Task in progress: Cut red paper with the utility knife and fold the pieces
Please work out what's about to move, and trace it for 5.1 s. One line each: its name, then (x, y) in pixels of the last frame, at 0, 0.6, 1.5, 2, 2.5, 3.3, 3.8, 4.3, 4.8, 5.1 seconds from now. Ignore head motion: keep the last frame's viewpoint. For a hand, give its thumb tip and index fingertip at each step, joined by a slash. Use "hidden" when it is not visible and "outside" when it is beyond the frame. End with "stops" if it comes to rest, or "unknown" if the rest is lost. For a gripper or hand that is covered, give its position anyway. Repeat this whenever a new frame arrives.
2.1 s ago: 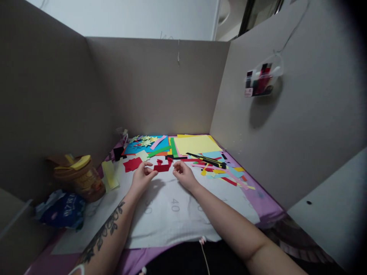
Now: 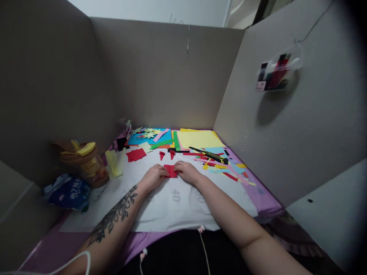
left hand: (166, 175)/(172, 178) (164, 178)/(172, 180) (165, 178)/(173, 177) (167, 180)/(171, 182) (164, 179)/(171, 181) (168, 184)/(172, 181) (170, 184)/(172, 181) (169, 185)/(171, 182) (166, 184)/(171, 180) (164, 175)/(169, 173)
right hand: (178, 171)/(172, 174) (176, 173)/(174, 175) (174, 170)/(174, 173) (174, 170)/(175, 173) (178, 168)/(176, 167) (174, 170)/(175, 172) (174, 170)/(175, 173) (175, 169)/(178, 164) (175, 171)/(174, 172) (175, 171)/(174, 172)

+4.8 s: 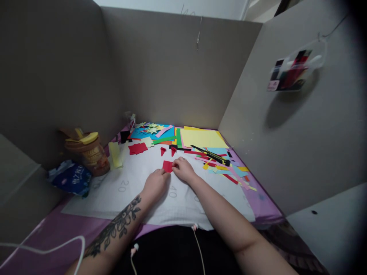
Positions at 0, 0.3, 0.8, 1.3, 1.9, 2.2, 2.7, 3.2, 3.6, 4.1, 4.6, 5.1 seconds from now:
red paper square: (167, 166) (168, 166) (169, 165) (169, 165) (170, 165) (170, 165) (170, 165) (168, 165) (168, 166) (168, 166) (169, 165) (173, 160)
left hand: (164, 179)/(170, 176) (163, 170)/(168, 169) (167, 172)/(171, 172) (166, 167)/(166, 171) (166, 167)/(165, 169) (166, 167)/(165, 169) (166, 167)/(165, 169) (161, 167)/(164, 164) (164, 164)/(165, 163) (162, 166)/(165, 165) (169, 164)/(170, 164) (170, 163)/(168, 161)
right hand: (174, 168)/(173, 168) (174, 168)/(173, 169) (174, 170)/(169, 172) (176, 174)/(168, 175) (178, 174)/(169, 173) (177, 174)/(168, 174) (173, 174)/(167, 173) (167, 177)/(163, 170) (169, 171)/(165, 164) (177, 170)/(170, 172) (178, 167)/(169, 165) (174, 162)/(174, 157)

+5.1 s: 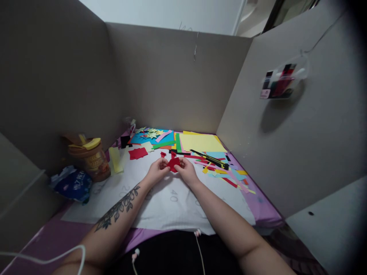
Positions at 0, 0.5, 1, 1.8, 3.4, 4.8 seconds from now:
left hand: (170, 168)/(169, 165) (170, 166)/(168, 165) (171, 167)/(168, 166) (166, 169)/(165, 163) (167, 181)/(175, 179) (167, 181)/(171, 181)
right hand: (175, 166)/(174, 161) (173, 167)/(178, 155) (176, 164)/(182, 153) (174, 167)/(173, 169) (175, 171)/(174, 174) (175, 169)/(175, 171)

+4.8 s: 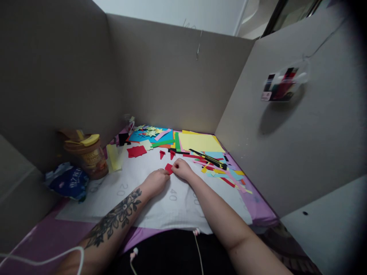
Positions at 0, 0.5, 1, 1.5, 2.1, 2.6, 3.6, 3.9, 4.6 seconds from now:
left hand: (166, 179)/(170, 180) (168, 180)/(168, 182) (169, 182)/(171, 182) (168, 183)/(170, 182) (167, 183)/(169, 184) (167, 183)/(169, 183) (160, 176)/(164, 177) (161, 174)/(165, 175) (166, 177)/(171, 177)
right hand: (174, 168)/(174, 170) (174, 166)/(177, 166) (178, 172)/(171, 173) (176, 172)/(171, 173) (183, 168)/(178, 168) (175, 173)/(171, 174) (177, 171)/(172, 172) (178, 171)/(172, 171) (175, 173)/(169, 171)

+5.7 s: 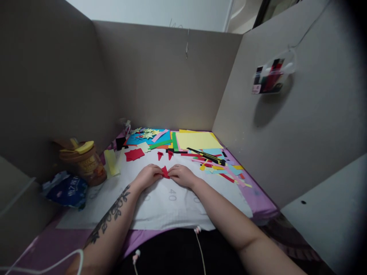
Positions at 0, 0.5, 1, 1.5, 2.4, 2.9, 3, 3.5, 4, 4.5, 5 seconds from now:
right hand: (170, 176)/(166, 178) (173, 179)/(167, 181) (174, 179)/(168, 181) (174, 178)/(167, 180) (176, 179)/(167, 181) (178, 178)/(167, 177) (176, 178)/(167, 179) (176, 179)/(168, 181) (178, 178)/(167, 178) (175, 179)/(168, 181) (175, 179)/(167, 181)

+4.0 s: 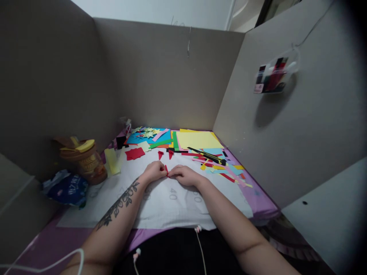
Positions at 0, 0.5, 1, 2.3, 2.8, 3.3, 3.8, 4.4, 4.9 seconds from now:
left hand: (166, 173)/(164, 174) (166, 173)/(164, 173) (163, 170)/(162, 171) (161, 169)/(161, 171) (158, 167)/(160, 166) (166, 174)/(162, 162) (157, 167)/(160, 164) (164, 171)/(161, 165) (164, 172)/(162, 166)
right hand: (178, 177)/(167, 177) (176, 178)/(168, 180) (175, 178)/(168, 180) (175, 181)/(168, 181) (175, 181)/(169, 182) (175, 182)/(169, 181) (174, 182)/(169, 182) (173, 182)/(168, 183) (171, 181)/(170, 183)

